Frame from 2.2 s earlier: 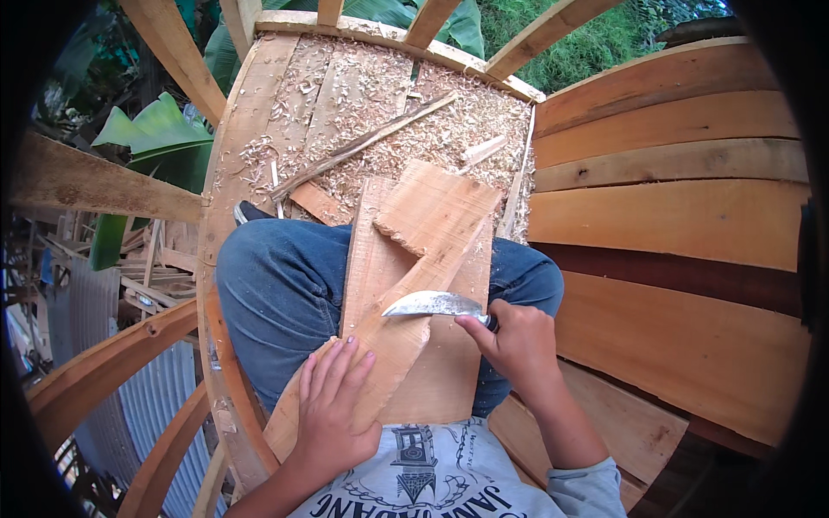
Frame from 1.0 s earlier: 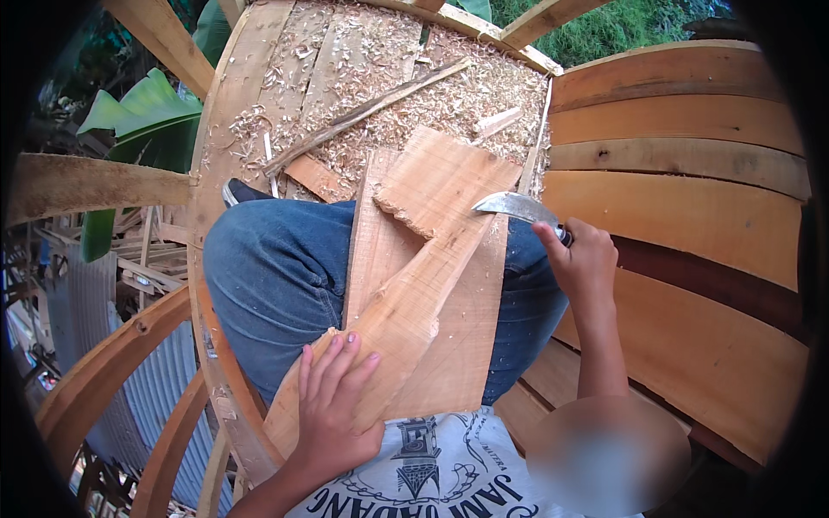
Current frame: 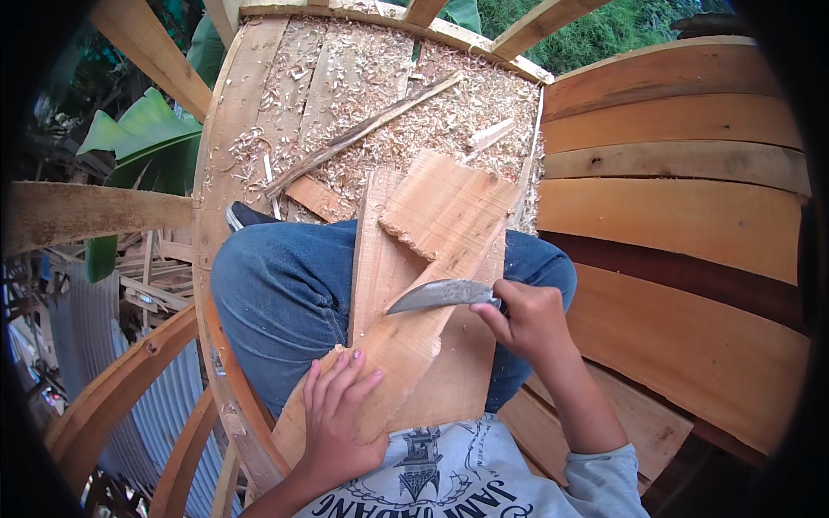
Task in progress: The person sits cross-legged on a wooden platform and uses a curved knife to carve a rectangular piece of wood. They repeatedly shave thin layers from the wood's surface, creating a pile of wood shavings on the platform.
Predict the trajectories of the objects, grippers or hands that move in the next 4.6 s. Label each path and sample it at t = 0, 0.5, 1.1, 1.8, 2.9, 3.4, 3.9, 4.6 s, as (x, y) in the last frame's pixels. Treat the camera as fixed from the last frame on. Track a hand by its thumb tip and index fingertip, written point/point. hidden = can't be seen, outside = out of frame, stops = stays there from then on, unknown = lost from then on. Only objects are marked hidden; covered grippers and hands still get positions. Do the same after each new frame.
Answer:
curved knife with dark handle: (456, 293) (457, 282) (528, 224) (473, 269) (541, 223) (468, 290) (482, 267) (474, 298)
notched wooden piece being carved: (417, 308) (405, 301) (397, 290) (395, 297) (412, 308) (414, 306) (424, 305) (418, 303)
left hand: (378, 427)/(377, 374) (369, 425)/(365, 373) (360, 424)/(355, 375) (361, 426)/(357, 376) (372, 430)/(367, 380) stops
right hand: (497, 270)/(514, 282) (485, 288)/(507, 300) (532, 256)/(531, 276) (504, 305)/(512, 285) (554, 262)/(561, 252) (507, 305)/(518, 297) (510, 294)/(522, 284) (514, 305)/(526, 302)

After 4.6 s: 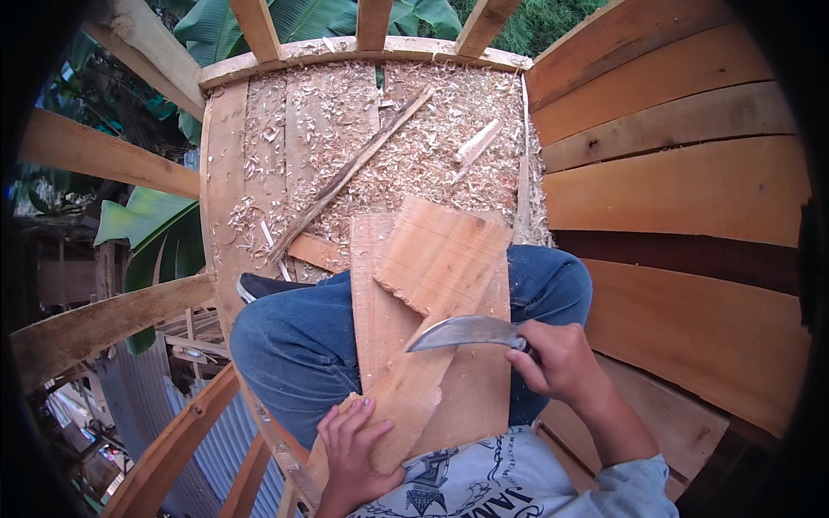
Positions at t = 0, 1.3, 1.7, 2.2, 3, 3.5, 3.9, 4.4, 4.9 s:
curved knife with dark handle: (477, 330) (525, 228) (532, 214) (509, 217) (434, 283) (420, 304) (503, 203) (442, 307) (455, 280)
notched wooden piece being carved: (427, 339) (422, 335) (407, 338) (347, 327) (372, 324) (377, 330) (391, 329) (387, 337) (394, 330)
left hand: (401, 463)/(388, 423) (398, 460)/(385, 421) (388, 461)/(371, 419) (341, 462)/(319, 415) (351, 452)/(338, 412) (354, 451)/(344, 413) (362, 451)/(354, 415) stops
right hand: (518, 331)/(532, 325) (540, 266)/(550, 271) (535, 253)/(540, 268) (519, 252)/(522, 264) (456, 303)/(488, 306) (451, 314)/(489, 318) (517, 234)/(539, 258) (461, 326)/(497, 326) (470, 296)/(515, 298)

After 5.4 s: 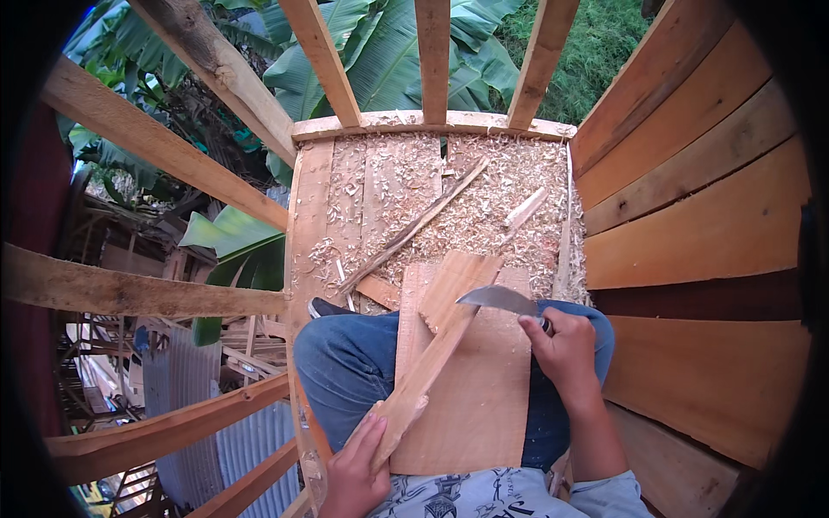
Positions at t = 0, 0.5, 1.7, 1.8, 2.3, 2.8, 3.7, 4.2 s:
curved knife with dark handle: (510, 300) (515, 284) (517, 264) (543, 230) (515, 224) (496, 231) (530, 233) (451, 335)
notched wooden piece being carved: (435, 356) (440, 352) (440, 348) (435, 349) (438, 366) (442, 391) (385, 377) (391, 367)
left hand: (386, 456)/(385, 420) (389, 459)/(389, 419) (393, 451)/(392, 415) (388, 452)/(386, 418) (387, 452)/(386, 423) (376, 472)/(387, 444) (359, 465)/(352, 432) (365, 458)/(354, 434)
right hand: (513, 322)/(541, 334) (522, 295)/(553, 309) (526, 274)/(552, 288) (540, 254)/(556, 273) (514, 246)/(525, 252) (512, 269)/(522, 268) (535, 268)/(540, 272) (477, 339)/(492, 344)

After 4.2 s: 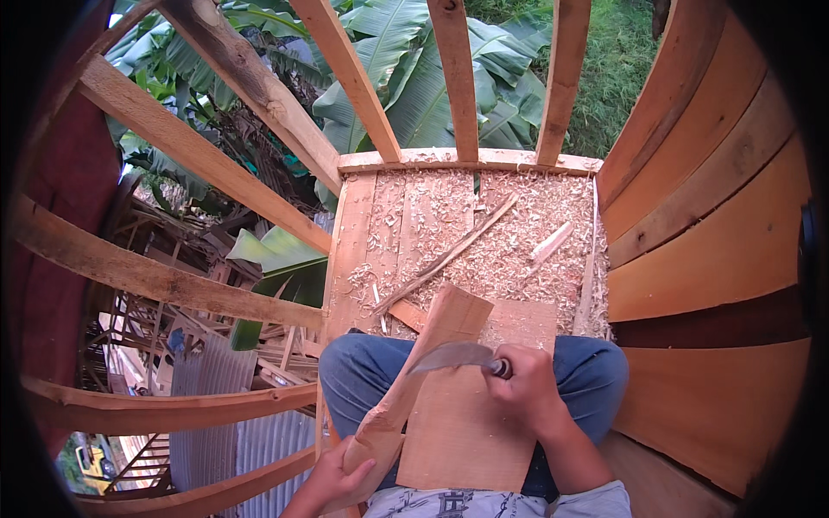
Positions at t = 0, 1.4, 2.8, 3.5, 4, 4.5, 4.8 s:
curved knife with dark handle: (464, 355) (496, 301) (497, 343) (519, 343) (492, 371) (470, 417) (557, 338)
notched wooden piece being carved: (409, 383) (433, 385) (444, 385) (446, 383) (442, 390) (461, 389) (466, 393)
left hand: (373, 464)/(367, 441) (391, 476)/(389, 454) (394, 475)/(393, 455) (397, 478)/(391, 453) (398, 479)/(391, 453) (404, 488)/(399, 455) (408, 486)/(399, 455)
right hand: (487, 360)/(501, 366) (495, 337)/(531, 344) (509, 357)/(537, 361) (515, 365)/(543, 371) (500, 391)/(532, 394) (482, 428)/(520, 425) (554, 372)/(579, 383)

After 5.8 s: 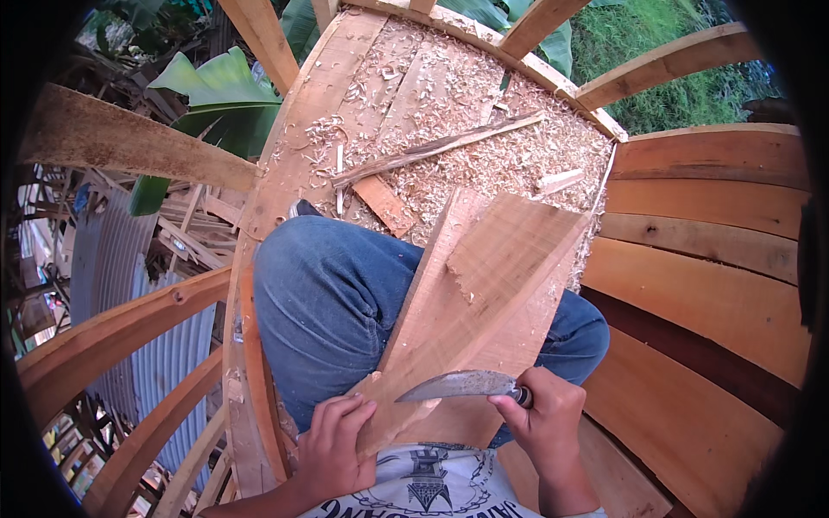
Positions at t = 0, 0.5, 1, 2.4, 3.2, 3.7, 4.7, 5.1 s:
curved knife with dark handle: (474, 383) (523, 362) (543, 320) (473, 371) (598, 281) (474, 375) (526, 329) (484, 379)
right hand: (483, 396)/(518, 395) (525, 380)/(547, 387) (543, 346)/(563, 359) (507, 369)/(537, 380) (583, 315)/(587, 342) (491, 392)/(532, 399) (558, 336)/(579, 353) (515, 400)/(531, 400)

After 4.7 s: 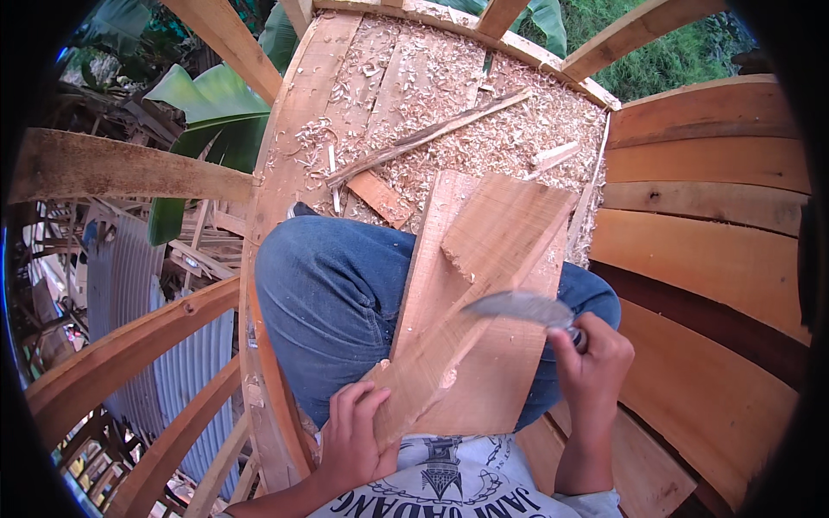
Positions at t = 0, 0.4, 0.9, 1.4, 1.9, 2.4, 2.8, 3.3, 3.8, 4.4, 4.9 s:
curved knife with dark handle: (531, 308) (492, 363) (472, 374) (503, 353) (571, 320) (557, 297) (421, 370) (531, 272) (499, 247) (486, 254) (491, 249)
notched wooden piece being carved: (464, 319) (467, 320) (473, 322) (475, 321) (470, 320) (445, 317) (421, 300) (399, 295) (380, 295) (383, 302) (392, 304)
left hand: (395, 435)/(382, 393) (393, 437)/(382, 393) (395, 438)/(383, 393) (397, 438)/(385, 393) (393, 437)/(381, 393) (383, 435)/(370, 392) (371, 427)/(359, 388) (355, 424)/(351, 391) (348, 423)/(342, 397) (352, 425)/(348, 395) (357, 426)/(352, 394)
right hand: (564, 313)/(588, 330) (524, 383)/(541, 381) (503, 417)/(515, 385) (520, 407)/(534, 382) (571, 376)/(576, 366) (555, 344)/(566, 345) (457, 390)/(479, 380) (539, 318)/(551, 322) (514, 291)/(532, 294) (506, 296)/(526, 297) (502, 308)/(524, 307)

